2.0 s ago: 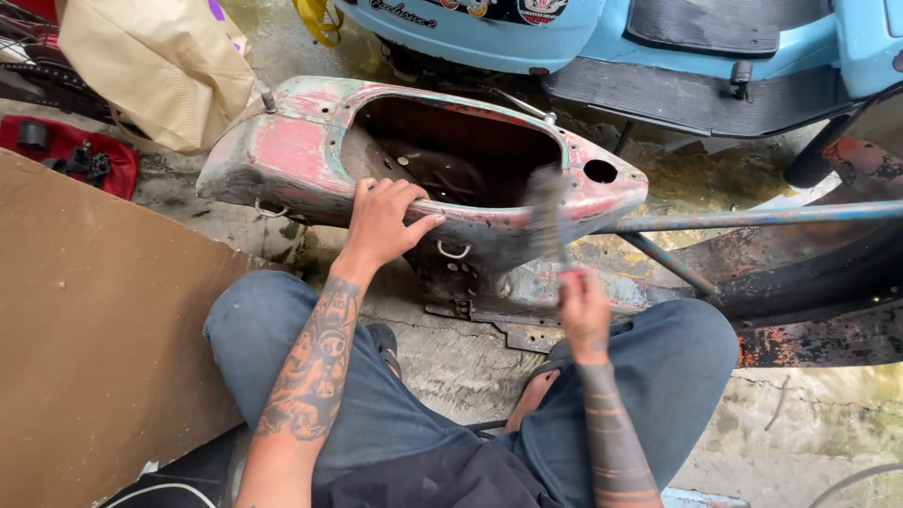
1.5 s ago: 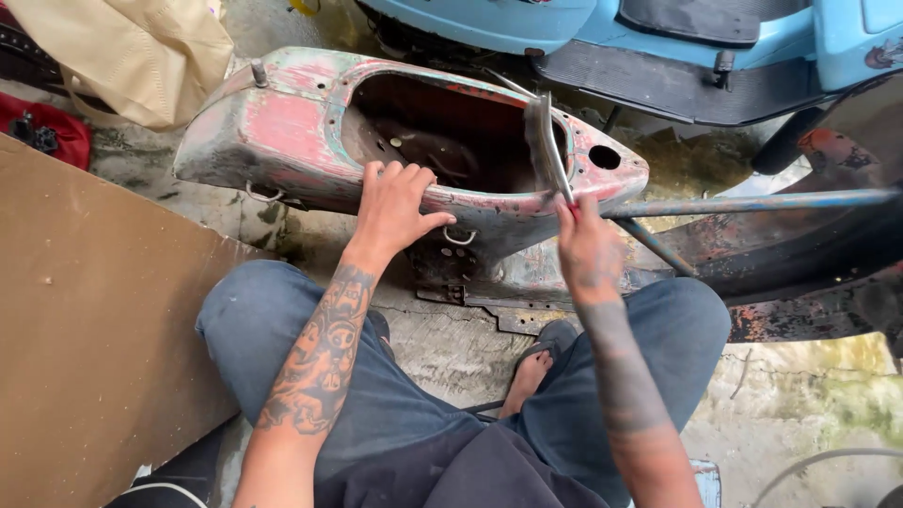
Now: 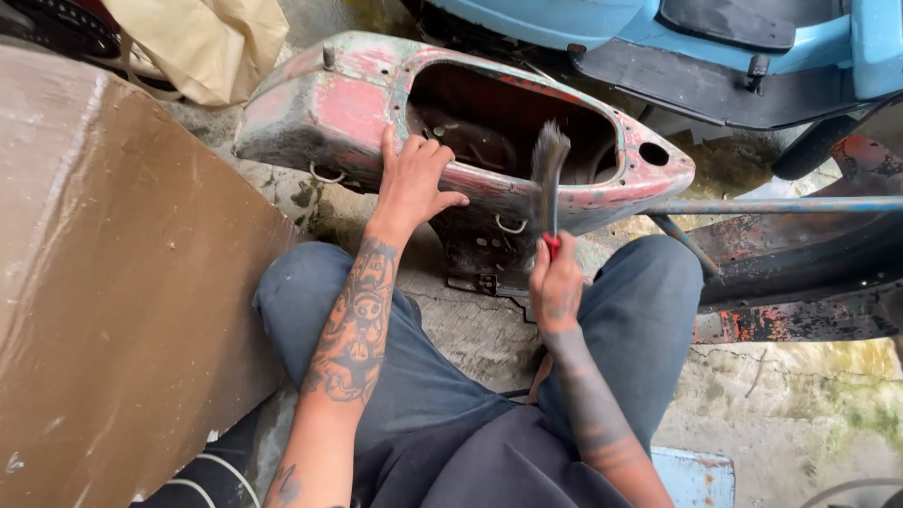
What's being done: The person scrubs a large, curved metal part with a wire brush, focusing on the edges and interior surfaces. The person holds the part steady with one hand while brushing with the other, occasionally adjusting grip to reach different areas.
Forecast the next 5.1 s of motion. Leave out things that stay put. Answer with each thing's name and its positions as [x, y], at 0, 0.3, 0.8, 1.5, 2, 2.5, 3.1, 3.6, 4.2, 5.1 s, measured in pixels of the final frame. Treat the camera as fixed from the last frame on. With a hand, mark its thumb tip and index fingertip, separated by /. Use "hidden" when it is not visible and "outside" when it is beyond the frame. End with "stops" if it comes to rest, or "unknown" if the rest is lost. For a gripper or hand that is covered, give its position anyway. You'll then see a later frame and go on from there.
wire brush with red handle: [549, 190] [561, 253] [590, 243] [670, 215] [613, 238] [539, 272] [591, 256] [565, 263] [601, 257] [577, 278]
right hand: [540, 243]/[551, 237] [549, 291]/[562, 283] [572, 279]/[583, 273] [630, 230]/[620, 235] [595, 245]/[583, 258] [524, 286]/[521, 293] [582, 274]/[595, 276] [579, 270]/[577, 273] [594, 267]/[597, 282] [566, 293]/[569, 304]

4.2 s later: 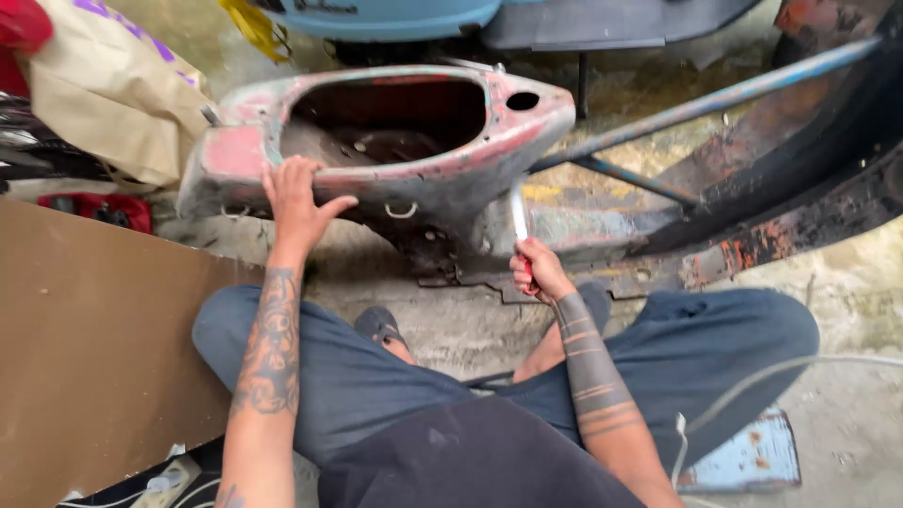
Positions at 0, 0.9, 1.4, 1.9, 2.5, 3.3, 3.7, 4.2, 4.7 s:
wire brush with red handle: [519, 226] [533, 254] [494, 253] [409, 205] [417, 188] [412, 183] [463, 181] [489, 251] [486, 258]
right hand: [516, 238]/[523, 251] [522, 272]/[535, 283] [488, 274]/[494, 281] [426, 240]/[443, 241] [436, 225]/[452, 225] [431, 221]/[448, 223] [472, 214]/[483, 215] [490, 275]/[499, 290] [501, 270]/[491, 296]

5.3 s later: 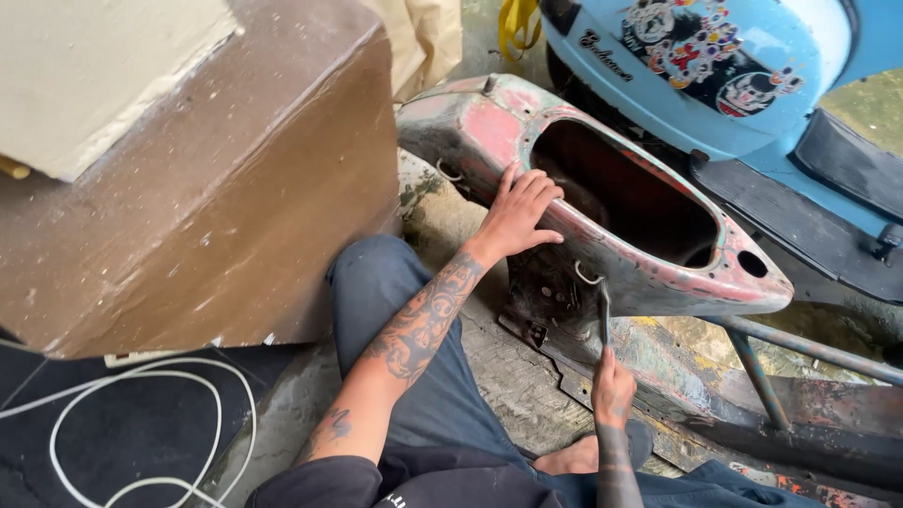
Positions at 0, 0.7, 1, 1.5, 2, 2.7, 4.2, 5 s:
wire brush with red handle: [605, 319] [682, 322] [641, 332] [638, 316] [607, 294] [603, 294] [606, 313] [702, 339]
right hand: [607, 350]/[595, 386] [673, 340]/[632, 340] [641, 353]/[597, 364] [635, 338]/[594, 356] [609, 323]/[599, 355] [604, 325]/[596, 358] [607, 341]/[596, 371] [680, 351]/[655, 367]

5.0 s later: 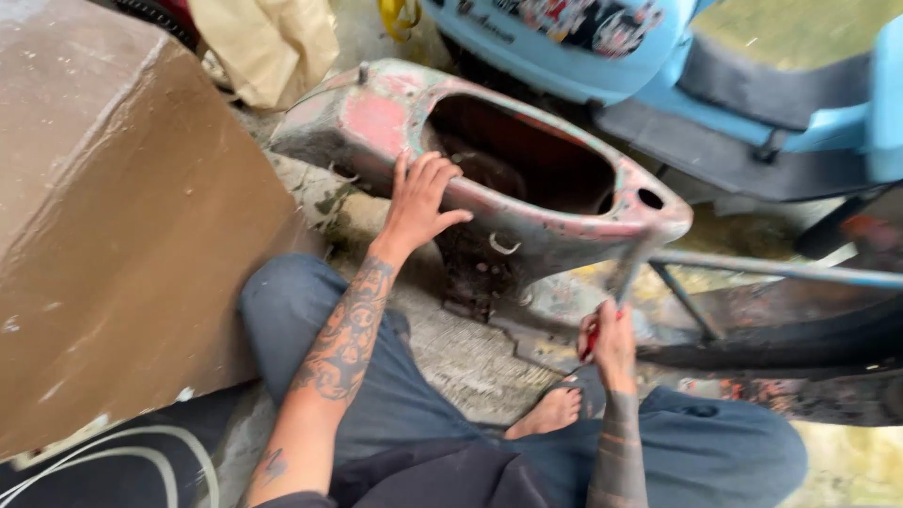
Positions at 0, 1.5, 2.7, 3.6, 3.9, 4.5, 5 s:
wire brush with red handle: [622, 282] [673, 211] [697, 219] [677, 219] [685, 212] [629, 214] [614, 218]
right hand: [606, 298]/[588, 318] [701, 249]/[698, 240] [720, 255]/[716, 253] [705, 254]/[700, 249] [701, 251]/[697, 248] [656, 250]/[654, 248] [641, 256]/[642, 253]

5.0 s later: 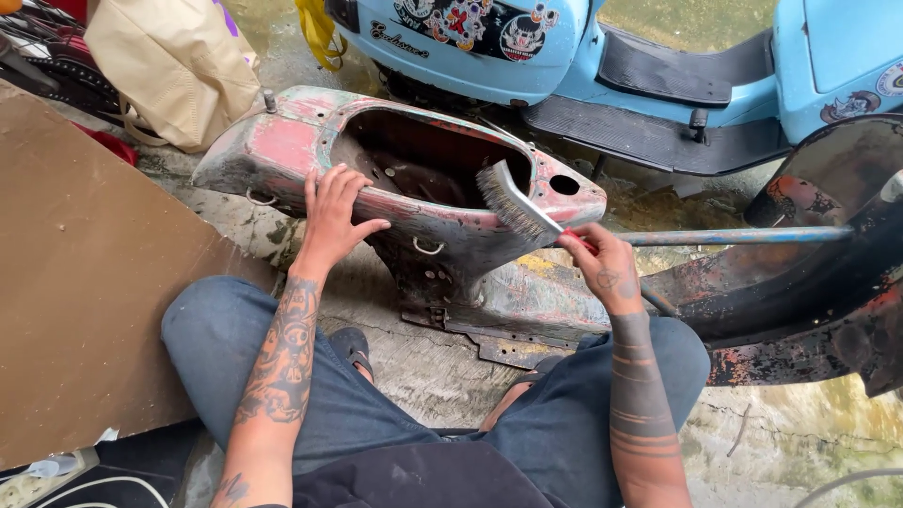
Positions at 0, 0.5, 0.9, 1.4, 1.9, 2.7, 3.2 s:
wire brush with red handle: [526, 207] [526, 241] [513, 210] [511, 258] [505, 279] [475, 240] [468, 268]
right hand: [555, 241]/[559, 238] [526, 295]/[540, 260] [509, 268]/[522, 234] [503, 310]/[517, 277] [495, 327]/[512, 292] [471, 294]/[481, 259] [467, 322]/[474, 292]

